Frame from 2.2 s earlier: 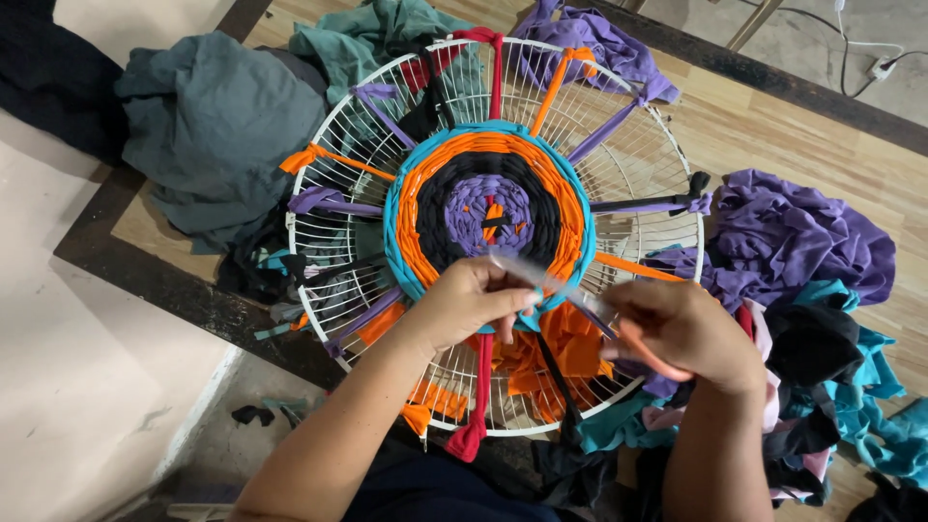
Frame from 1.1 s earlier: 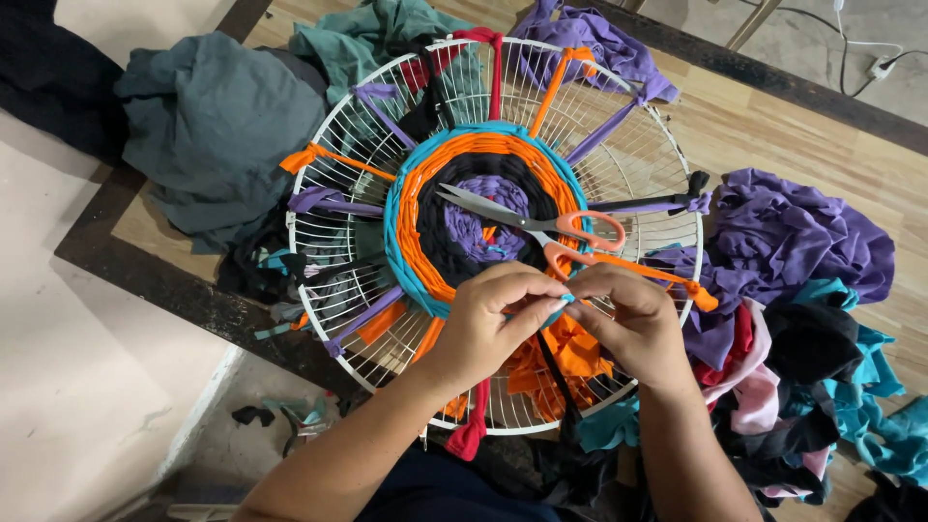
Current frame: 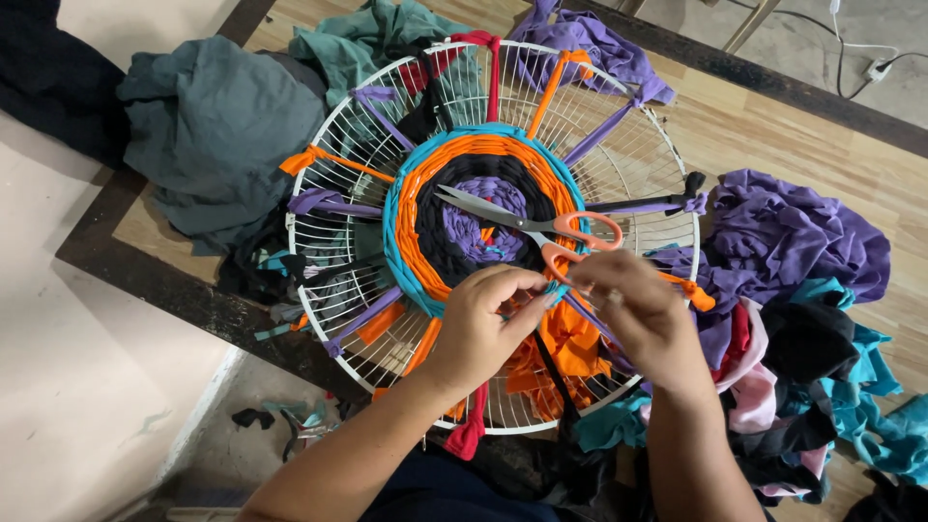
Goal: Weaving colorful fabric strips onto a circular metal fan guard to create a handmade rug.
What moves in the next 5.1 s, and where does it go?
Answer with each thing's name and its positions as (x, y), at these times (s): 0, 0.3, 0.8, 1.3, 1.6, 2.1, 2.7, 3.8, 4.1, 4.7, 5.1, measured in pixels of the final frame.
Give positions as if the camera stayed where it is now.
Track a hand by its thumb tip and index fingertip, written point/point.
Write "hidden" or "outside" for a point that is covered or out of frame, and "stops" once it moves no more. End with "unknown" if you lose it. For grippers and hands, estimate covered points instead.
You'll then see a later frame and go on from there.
orange-handled scissors: (534, 228) (536, 229) (573, 231) (577, 288) (566, 290) (561, 288) (562, 290) (587, 259) (566, 241) stops
teal weaving strip's tail end: (552, 293) (544, 293) (544, 292) (526, 286) (524, 285) (526, 286) (528, 288) (526, 292) (535, 287) (519, 328) (519, 328)
left hand: (546, 302)/(541, 283) (545, 291)/(546, 281) (541, 288)/(548, 275) (506, 272)/(517, 264) (505, 270)/(516, 269) (506, 270)/(518, 272) (509, 272)/(519, 276) (510, 278)/(516, 273) (522, 285)/(530, 278) (593, 402)/(608, 394) (587, 386)/(593, 380)
right hand: (596, 298)/(579, 278) (591, 268)/(588, 229) (588, 275)/(591, 228) (608, 361)/(582, 276) (604, 349)/(574, 278) (598, 351)/(572, 275) (593, 346)/(575, 280) (611, 303)/(611, 248) (614, 275)/(614, 234) (757, 355)/(728, 334) (628, 434)/(606, 404)

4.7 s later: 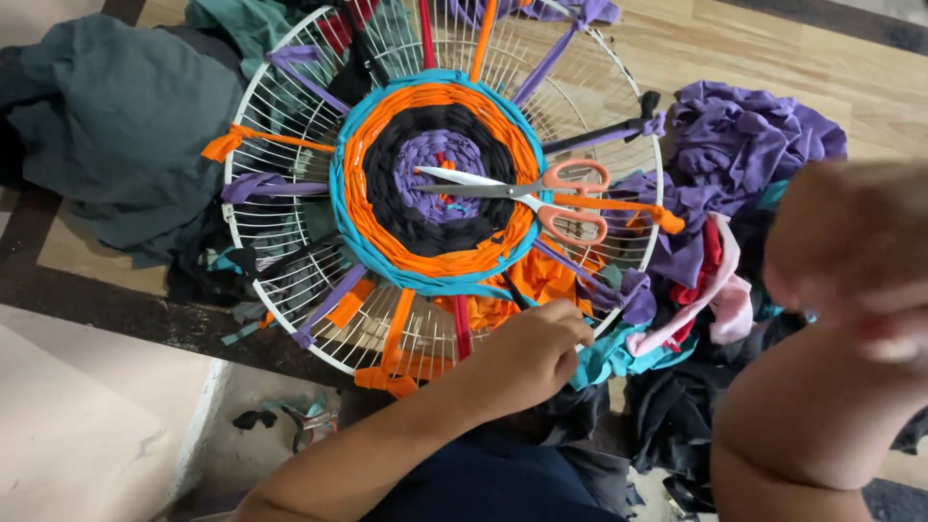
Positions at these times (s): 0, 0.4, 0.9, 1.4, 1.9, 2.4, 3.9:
wide teal fabric strip: (616, 357) (591, 365) (595, 290) (520, 260) (499, 293) (486, 282) (517, 343)
left hand: (574, 355)/(588, 345) (565, 341)/(571, 333) (558, 305)/(542, 282) (465, 254)/(480, 263) (517, 330)/(494, 296) (439, 243)/(460, 261) (532, 322)/(496, 308)
right hand: (725, 287)/(694, 270) (614, 377)/(589, 352) (585, 265)/(576, 239) (570, 280)/(554, 259) (516, 307)/(500, 260) (543, 322)/(529, 296) (569, 255)/(554, 227)

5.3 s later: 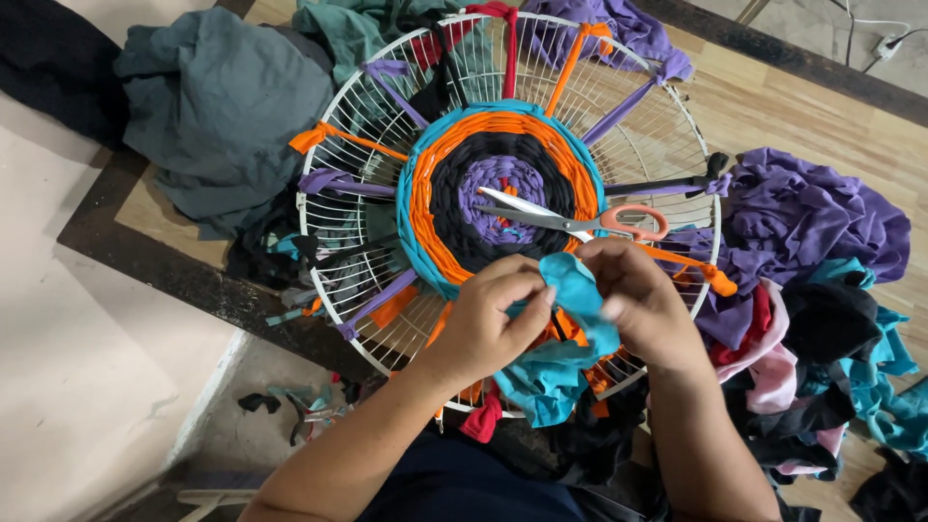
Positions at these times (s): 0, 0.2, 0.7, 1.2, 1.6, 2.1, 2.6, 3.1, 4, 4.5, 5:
wide teal fabric strip: (563, 351) (559, 355) (550, 361) (546, 361) (547, 353) (551, 357) stops
left hand: (554, 295)/(552, 293) (558, 303)/(554, 297) (555, 296)/(550, 281) (558, 296)/(553, 285) (549, 284)/(546, 287) (542, 277)/(555, 281) (531, 268)/(550, 271) (541, 279)/(550, 288) (577, 316)/(570, 300) stops
right hand: (592, 289)/(579, 256) (581, 295)/(586, 284) (575, 290)/(590, 281) (564, 297)/(566, 277) (571, 303)/(571, 292) (579, 310)/(580, 282) (573, 287)/(578, 277) (562, 320)/(570, 287) (580, 300)/(581, 293) stops

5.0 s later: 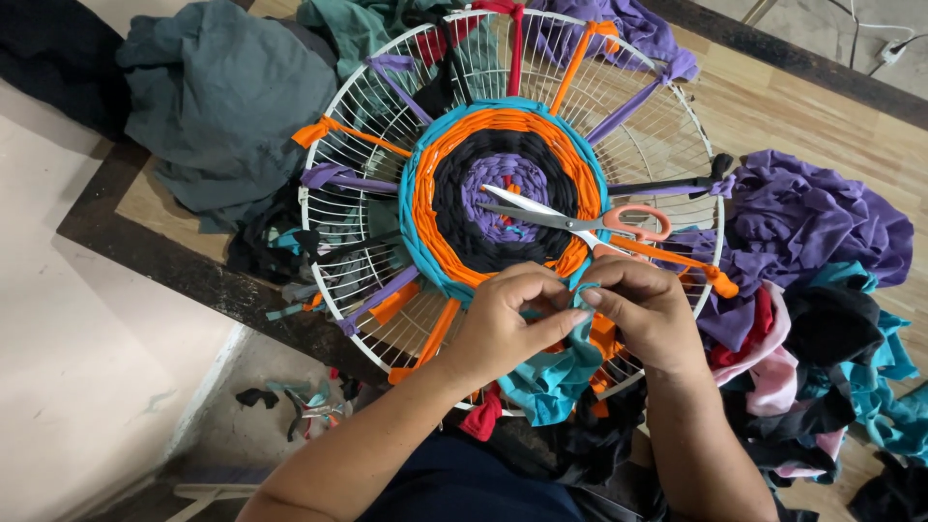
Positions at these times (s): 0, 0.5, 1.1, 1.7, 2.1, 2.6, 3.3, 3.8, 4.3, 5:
left hand: (579, 319)/(572, 305) (579, 315)/(570, 305) (553, 285)/(558, 288) (557, 279)/(576, 285) (559, 286)/(573, 289) (564, 292)/(571, 292) (562, 293)/(570, 293) (570, 292)/(573, 292) (573, 296)/(572, 298) (566, 292)/(572, 291)
right hand: (587, 294)/(587, 292) (590, 292)/(588, 290) (601, 273)/(600, 264) (589, 316)/(581, 289) (588, 320)/(586, 295) (589, 289)/(593, 274) (590, 281)/(597, 273) (589, 287)/(604, 263) (596, 285)/(612, 263) (642, 251)/(648, 224)

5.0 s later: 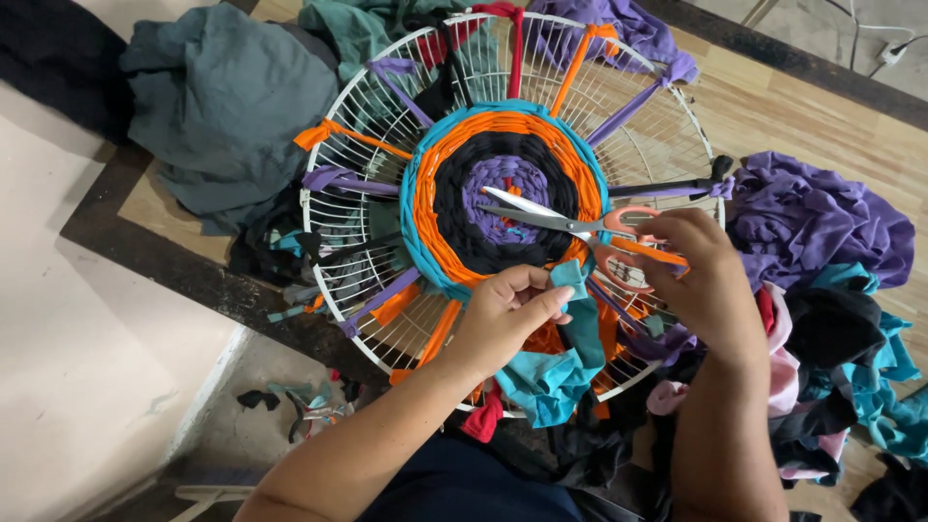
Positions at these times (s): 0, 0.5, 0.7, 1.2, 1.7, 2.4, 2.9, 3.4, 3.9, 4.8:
orange-handled scissors: (580, 228) (587, 213) (618, 285) (606, 321) (604, 321) (607, 329) (601, 323) (606, 326) (632, 253) (626, 246)
teal weaving strip's tail end: hidden hidden hidden (536, 314) (536, 314) hidden hidden hidden hidden (556, 279)
left hand: (562, 293)/(567, 291) (556, 289)/(560, 291) (538, 270)/(550, 270) (523, 257)/(532, 259) (545, 270)/(555, 271) (551, 279)/(562, 274) (557, 285)/(567, 282) (553, 281)/(563, 278) (572, 321)/(564, 307) (553, 289)/(549, 282)
right hand: (637, 251)/(642, 223) (604, 249)/(601, 205) (633, 319)/(624, 261) (630, 376)/(623, 311) (619, 384)/(607, 311) (600, 382)/(594, 318) (596, 391)/(594, 316) (601, 389)/(605, 307) (640, 305)/(666, 263) (593, 342)/(581, 322)

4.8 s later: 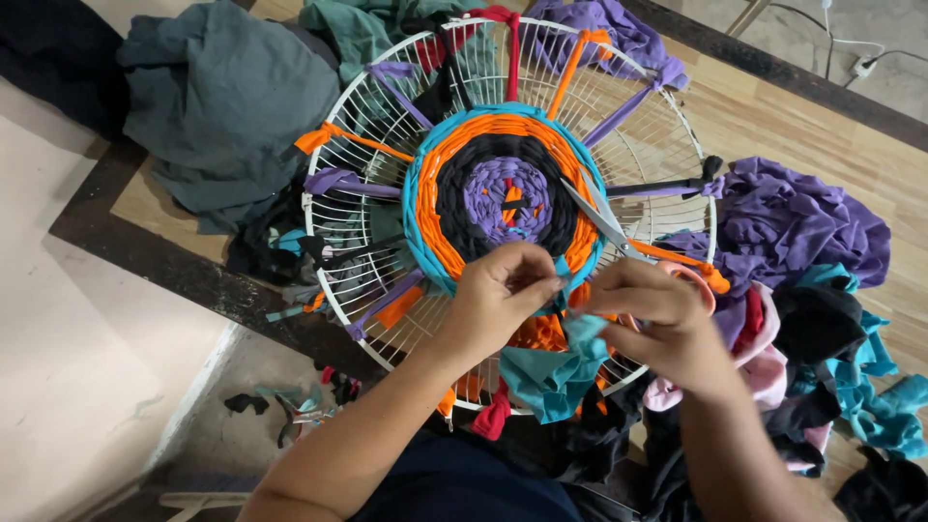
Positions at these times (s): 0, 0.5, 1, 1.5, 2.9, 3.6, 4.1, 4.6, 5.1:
teal weaving strip's tail end: (561, 276) (562, 273) hidden hidden (587, 266) (586, 277) (588, 270) stops
left hand: (559, 285)/(554, 278) (565, 287)/(573, 258) (570, 285)/(580, 267) (573, 292)/(583, 264) (560, 307)/(573, 296) (570, 299)/(574, 286) (572, 285)/(571, 268) (582, 285)/(577, 270) (580, 290)/(582, 277)
right hand: (599, 335)/(587, 316) (586, 289)/(585, 268) (585, 289)/(594, 277) (589, 290)/(599, 280) (594, 282)/(602, 267) (592, 292)/(595, 278) (598, 278)/(589, 274) stops

